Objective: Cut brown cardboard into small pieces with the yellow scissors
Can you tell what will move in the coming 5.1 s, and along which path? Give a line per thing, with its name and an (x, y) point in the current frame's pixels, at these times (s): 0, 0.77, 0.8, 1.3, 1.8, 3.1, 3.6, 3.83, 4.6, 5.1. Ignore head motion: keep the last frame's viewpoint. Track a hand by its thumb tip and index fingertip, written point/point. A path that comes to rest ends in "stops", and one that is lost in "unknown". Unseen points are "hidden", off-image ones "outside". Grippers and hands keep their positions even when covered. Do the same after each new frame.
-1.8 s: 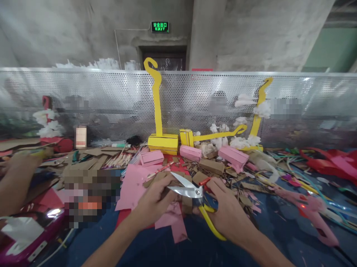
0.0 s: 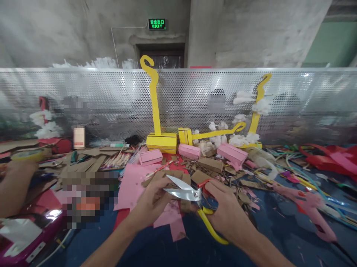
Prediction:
yellow and red handled scissors: (200, 200) (200, 200) (200, 200) (206, 191) (208, 186) (209, 184) (198, 198) (189, 202) (184, 208) (182, 209)
narrow brown cardboard strip: (173, 188) (174, 188) (174, 188) (168, 187) (169, 183) (167, 177) (157, 163) (165, 161) (165, 166) (165, 165)
left hand: (174, 192)/(177, 186) (171, 191)/(176, 188) (171, 191)/(176, 188) (171, 179)/(176, 181) (171, 179)/(175, 177) (170, 174)/(168, 165) (165, 168)/(165, 174) (169, 171)/(169, 175) (174, 175)/(172, 183) (172, 175)/(173, 180)
right hand: (199, 204)/(206, 201) (201, 205)/(207, 203) (201, 205)/(207, 203) (198, 193)/(210, 194) (196, 187)/(202, 191) (199, 184)/(202, 190) (195, 208)/(185, 204) (190, 213)/(181, 210) (187, 230)/(177, 221) (185, 233)/(174, 219)

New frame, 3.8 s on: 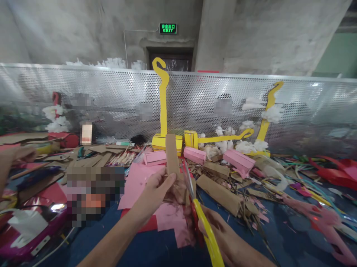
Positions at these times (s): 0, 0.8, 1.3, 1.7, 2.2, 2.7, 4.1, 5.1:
yellow and red handled scissors: (197, 208) (193, 214) (190, 215) (188, 214) (194, 219) (203, 212) hidden (201, 210)
narrow brown cardboard strip: (173, 163) (173, 169) (174, 167) (171, 164) (176, 168) (181, 173) (170, 167) (171, 165)
left hand: (178, 174)/(177, 178) (183, 179)/(180, 186) (181, 178)/(181, 183) (181, 178)/(179, 185) (187, 187)/(185, 202) (190, 192)/(186, 205) (180, 182)/(176, 192) (179, 179)/(177, 189)
right hand: (199, 219)/(188, 215) (197, 238)/(184, 227) (194, 241)/(181, 224) (189, 236)/(181, 226) (195, 245)/(179, 226) (194, 230)/(185, 228) unknown

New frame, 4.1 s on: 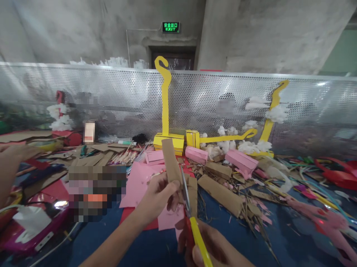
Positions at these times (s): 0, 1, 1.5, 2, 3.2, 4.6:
yellow and red handled scissors: hidden (202, 211) (218, 189) (214, 192) (202, 204) (202, 204)
narrow brown cardboard strip: (172, 167) (172, 164) (175, 165) (178, 182) (177, 177) (178, 180)
left hand: (182, 181)/(177, 192) (181, 179)/(179, 188) (181, 180)/(176, 160) (180, 184)/(182, 181) (171, 170)/(172, 169) (180, 184)/(182, 177)

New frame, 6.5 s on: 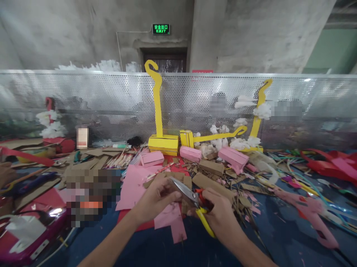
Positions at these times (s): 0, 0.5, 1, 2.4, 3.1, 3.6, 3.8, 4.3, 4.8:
yellow and red handled scissors: (198, 204) (200, 197) (200, 195) (211, 207) (209, 180) stops
narrow brown cardboard strip: (174, 187) (174, 185) (172, 188) (195, 176) (189, 254) (198, 192) (200, 179) (192, 204) (192, 211)
wider brown cardboard strip: hidden hidden hidden (156, 181) (143, 173) (149, 175) (173, 192) (194, 226) (194, 226)
left hand: (181, 194)/(183, 193) (172, 178)/(175, 172) (172, 178)/(174, 173) (154, 190)/(152, 184) (137, 183)/(139, 178) (145, 183)/(146, 177) (168, 201)/(171, 192) (169, 191)/(175, 181) (174, 207)/(179, 208)
right hand: (192, 207)/(206, 211) (195, 201)/(201, 199) (193, 199)/(195, 199) (202, 191)/(203, 197) (214, 255)/(218, 261) (209, 196)/(213, 202) (214, 183)/(213, 182) (209, 202)/(206, 201) (209, 199)/(204, 200)

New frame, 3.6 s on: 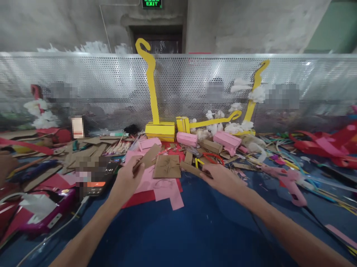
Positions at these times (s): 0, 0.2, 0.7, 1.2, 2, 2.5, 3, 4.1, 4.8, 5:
narrow brown cardboard strip: (193, 171) (195, 159) (188, 180) (188, 185) (188, 184) (188, 185) (188, 180) (188, 187) (188, 179) (189, 178)
wider brown cardboard strip: (148, 158) (171, 172) (190, 199) stops
left hand: (144, 164)/(144, 159) (166, 177)/(169, 171) (167, 170)/(172, 161) (172, 183)/(176, 184) (174, 183)/(176, 187) (174, 183)/(178, 184) (176, 178)/(176, 180) (175, 187)/(177, 192) (170, 169)/(171, 173) (167, 166)/(167, 169)
right hand: (203, 173)/(207, 177) (208, 161)/(207, 161) (203, 177)/(200, 177) (203, 175)/(198, 177) (206, 179)/(203, 179) (207, 179)/(202, 180) (204, 181)/(200, 177) (206, 182)/(204, 183) (205, 174)/(205, 175) (206, 173)/(206, 174)

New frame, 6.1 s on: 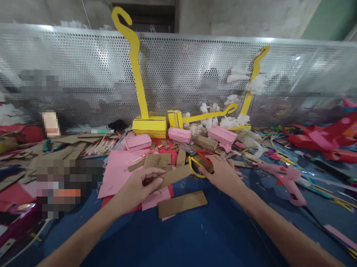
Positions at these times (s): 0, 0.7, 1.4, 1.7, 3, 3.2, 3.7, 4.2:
yellow and red handled scissors: (196, 163) (202, 158) (194, 178) (195, 177) (194, 181) (194, 180) (192, 183) (191, 183)
narrow brown cardboard strip: (172, 177) (159, 161) (149, 159) (146, 160) (148, 163) (149, 163) (147, 165) (149, 170)
left hand: (163, 179)/(165, 174) (147, 164)/(155, 163) (144, 158)/(146, 157) (140, 159)/(144, 157) (143, 162)/(147, 160) (144, 163)/(148, 161) (154, 170)/(154, 166) (157, 174)/(156, 171)
right hand: (203, 166)/(206, 158) (202, 157)/(203, 149) (195, 187)/(195, 165) (196, 184)/(195, 165) (192, 189)/(193, 175) (190, 189)/(195, 178) (191, 189)/(197, 183) (189, 197)/(193, 178)

